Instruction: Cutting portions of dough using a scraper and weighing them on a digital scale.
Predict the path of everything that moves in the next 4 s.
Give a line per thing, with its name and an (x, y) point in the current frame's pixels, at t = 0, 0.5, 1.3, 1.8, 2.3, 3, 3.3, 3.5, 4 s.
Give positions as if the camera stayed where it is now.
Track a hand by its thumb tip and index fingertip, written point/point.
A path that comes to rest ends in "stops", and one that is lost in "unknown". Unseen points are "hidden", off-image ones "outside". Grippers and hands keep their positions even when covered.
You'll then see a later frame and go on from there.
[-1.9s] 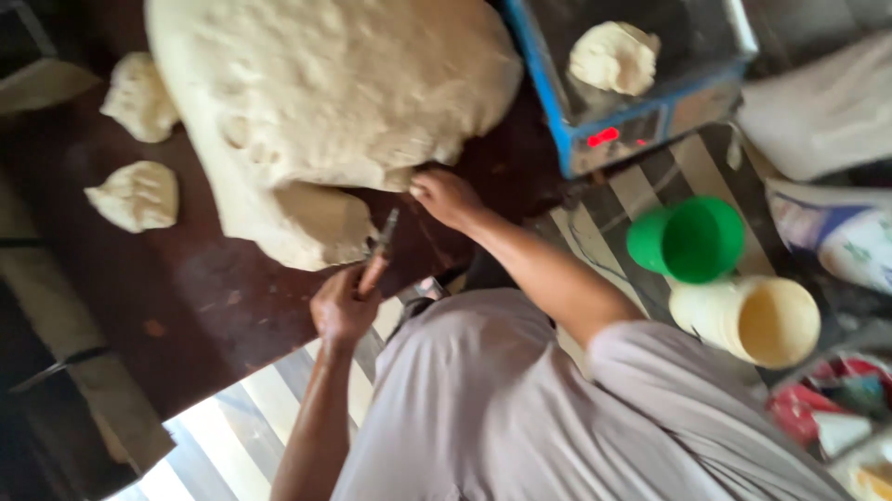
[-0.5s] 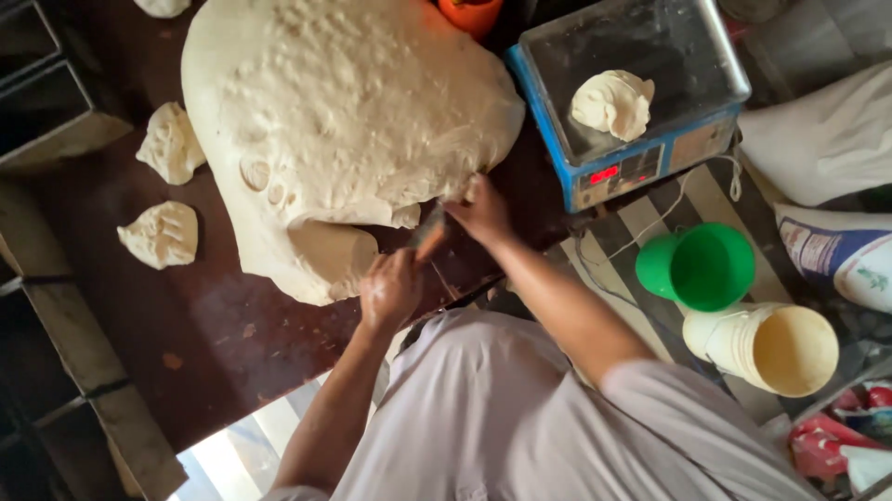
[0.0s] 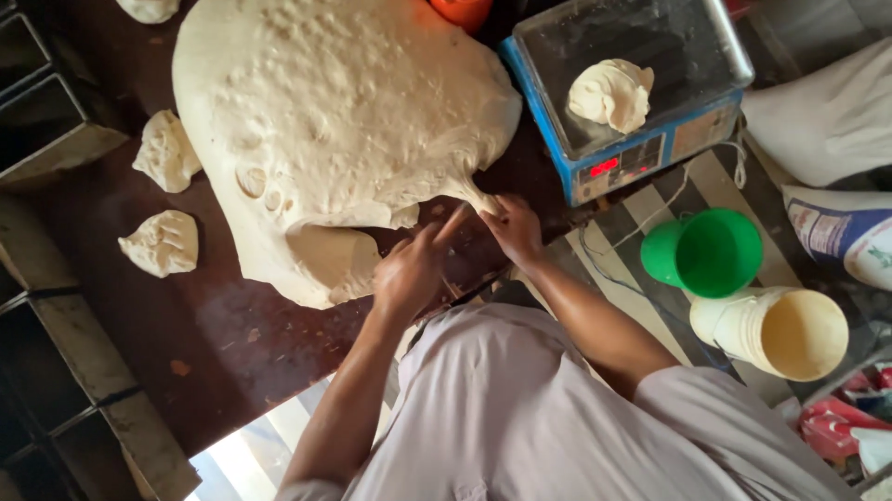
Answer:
metal dough scraper with wooden handle: (452, 227) (492, 204) (460, 241) (434, 259) (511, 185) (537, 172) (537, 195) (543, 212) (521, 234)
left hand: (440, 247)/(432, 225) (473, 236)/(473, 214) (446, 269)/(444, 248) (430, 284)/(423, 259) (490, 207)/(490, 196) (525, 217)/(527, 183) (523, 227)/(523, 201) (522, 239)/(522, 217) (514, 261)/(505, 236)
right hand: (482, 213)/(491, 201) (511, 217)/(516, 205) (709, 20)/outside (458, 179)/(477, 164) (502, 200)/(507, 189) (593, 120)/(651, 53) (826, 31)/(865, 0) (782, 99)/(789, 83) (800, 48)/(813, 23)

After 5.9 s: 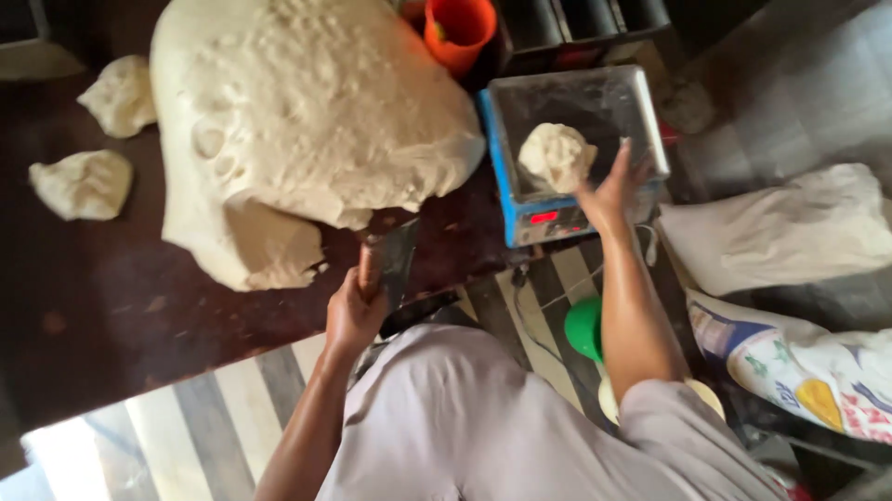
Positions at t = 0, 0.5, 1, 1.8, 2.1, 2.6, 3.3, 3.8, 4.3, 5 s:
metal dough scraper with wooden handle: (387, 264) (373, 267) (380, 261) (395, 266) (386, 268) (358, 266) (367, 250) (367, 258) (342, 256) (356, 256)
rounded dough portion: (556, 156) (556, 156) (556, 156) (549, 150) (441, 45) outside stops
left hand: (382, 300)/(371, 280) (368, 293)/(360, 278) (379, 285)/(370, 273) (395, 297)/(388, 285) (385, 304)/(378, 290) (356, 303)/(342, 281) (358, 277)/(350, 254) (359, 271)/(355, 256) (356, 274)/(338, 279) (368, 283)/(353, 277)
right hand: (599, 178)/(624, 163) (637, 194)/(648, 186) (614, 174)/(630, 162) (555, 138)/(544, 101) (424, 17)/outside outside (422, 46)/(421, 34) (457, 54)/(456, 52) (586, 112)/(584, 98) (570, 144)/(595, 117)

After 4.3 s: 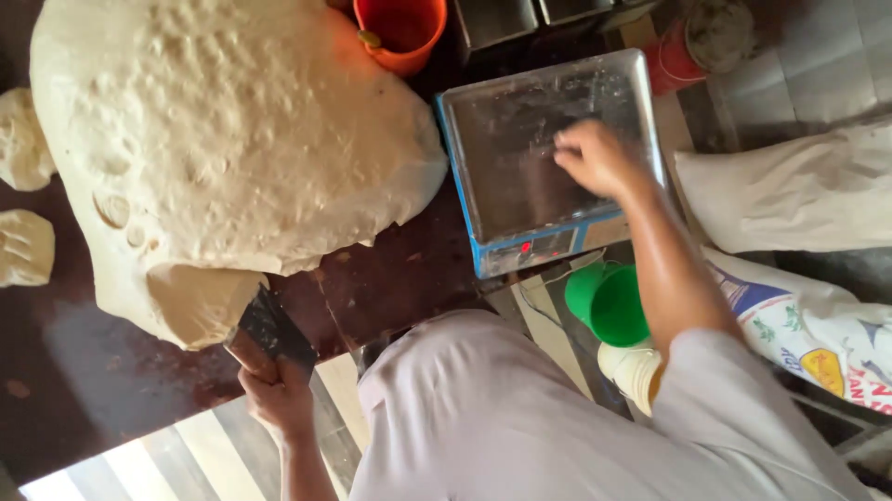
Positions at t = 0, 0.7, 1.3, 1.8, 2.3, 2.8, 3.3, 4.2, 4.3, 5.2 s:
metal dough scraper with wooden handle: (268, 338) (283, 337) (226, 424) (56, 493) (40, 444) (246, 318) (78, 385) (184, 365) (187, 368) (229, 405)
oblong dough portion: hidden hidden hidden hidden hidden (274, 345) (234, 348) (473, 218) (512, 179) (518, 170)
left hand: (284, 359)/(265, 365) (299, 365)/(281, 362) (233, 439)/(220, 444) outside (46, 473)/(20, 458) (220, 341)/(224, 330) (89, 411)/(45, 386) (189, 395)/(156, 361) (191, 397)/(161, 362) (238, 430)/(228, 448)
right hand: (549, 153)/(549, 129) (537, 177)/(572, 137) (485, 161)/(511, 122) (151, 371)/(123, 358) (175, 375)/(155, 336) (231, 384)/(223, 362) (207, 394)/(188, 348) (411, 294)/(427, 262) (427, 261)/(451, 228) (429, 343)/(424, 336)

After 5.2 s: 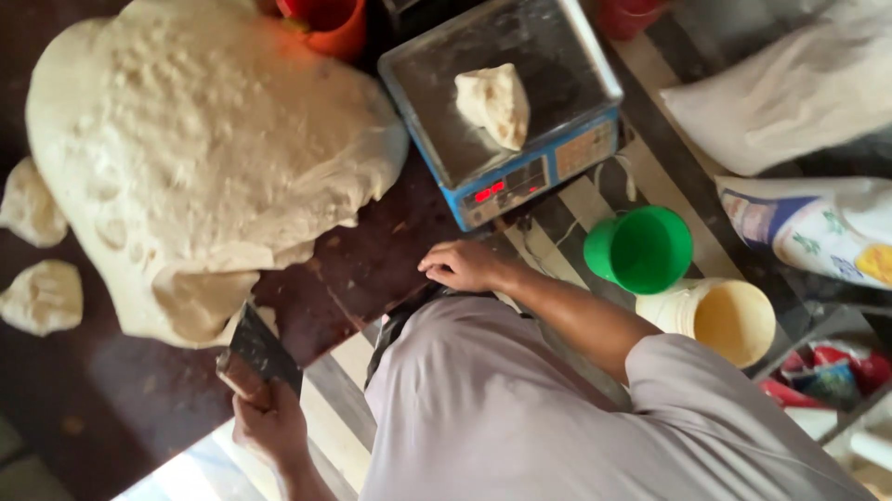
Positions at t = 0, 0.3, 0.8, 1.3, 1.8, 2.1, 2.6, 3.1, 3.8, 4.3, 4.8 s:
metal dough scraper with wooden handle: (258, 359) (211, 387) (186, 367) (224, 313) (239, 316) (231, 319) (233, 327) (120, 416) (170, 351) (137, 376) (171, 358)
small bit of dough: hidden hidden (231, 330) (316, 293) (480, 86) hidden hidden hidden hidden hidden hidden
left hand: (269, 380)/(263, 397) (230, 403)/(217, 406) (196, 395)/(170, 379) (225, 341)/(218, 318) (237, 348)/(221, 322) (232, 351)/(211, 325) (231, 358)/(214, 331) (134, 430)/(93, 430) (180, 390)/(151, 369) (156, 407)/(117, 394) (186, 391)/(153, 371)
right hand: (428, 276)/(424, 272) (353, 295)/(348, 290) (236, 331)/(225, 321) (318, 296)/(310, 281) (489, 59)/(497, 71) (389, 150)/(433, 94) (347, 233)/(343, 235) (197, 358)/(212, 344) (254, 324)/(257, 318) (248, 336)/(248, 324) (256, 286)/(253, 278)

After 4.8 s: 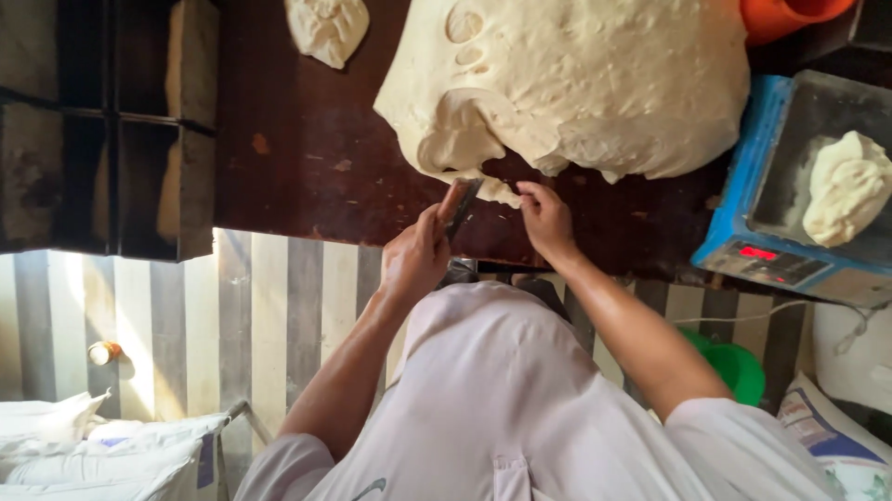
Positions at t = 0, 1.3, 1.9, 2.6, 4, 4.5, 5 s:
metal dough scraper with wooden handle: (459, 206) (576, 201) (557, 233) (597, 225) (393, 258) (366, 146) (466, 133)
left hand: (443, 239)/(440, 205) (545, 232)/(551, 212) (544, 260)/(537, 233) (583, 256)/(582, 228) (397, 278)/(381, 271) (355, 178)/(352, 162) (444, 129)/(452, 121)
right hand: (522, 194)/(521, 185) (563, 226)/(566, 225) (568, 231)/(568, 226) (786, 201)/(875, 176) unknown

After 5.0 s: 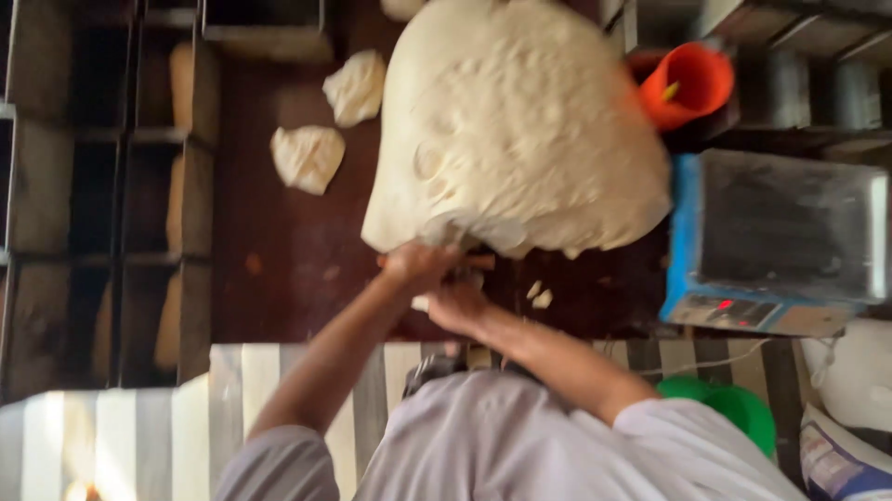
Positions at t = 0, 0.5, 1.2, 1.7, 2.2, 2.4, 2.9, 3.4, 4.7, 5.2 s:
metal dough scraper with wooden handle: (467, 260) (413, 274) (437, 286) (461, 308) (467, 314) (454, 283) (547, 259) (623, 232) (769, 265) (644, 206)
tapered dough portion: (429, 298) (478, 292) (570, 315) (824, 277) (811, 265) stops
small dough lump: hidden hidden hidden hidden hidden hidden hidden hidden (817, 293) (836, 343)
left hand: (447, 259)/(453, 251) (415, 288)/(415, 270) (432, 315)/(428, 295) (456, 334)/(451, 319) (481, 333)/(465, 320) (473, 301)/(453, 303) (560, 295)/(534, 268) (619, 277)/(612, 250) (756, 276)/(745, 217) (651, 241)/(609, 198)
right hand: (434, 298)/(427, 291) (478, 308)/(484, 280) (549, 317)/(552, 289) (739, 289)/(788, 264) (756, 303)/(762, 288) (746, 310)/(747, 297) (723, 344)/(717, 330) (856, 294)/(857, 277) (844, 284)/(829, 280) (889, 349)/(878, 297)

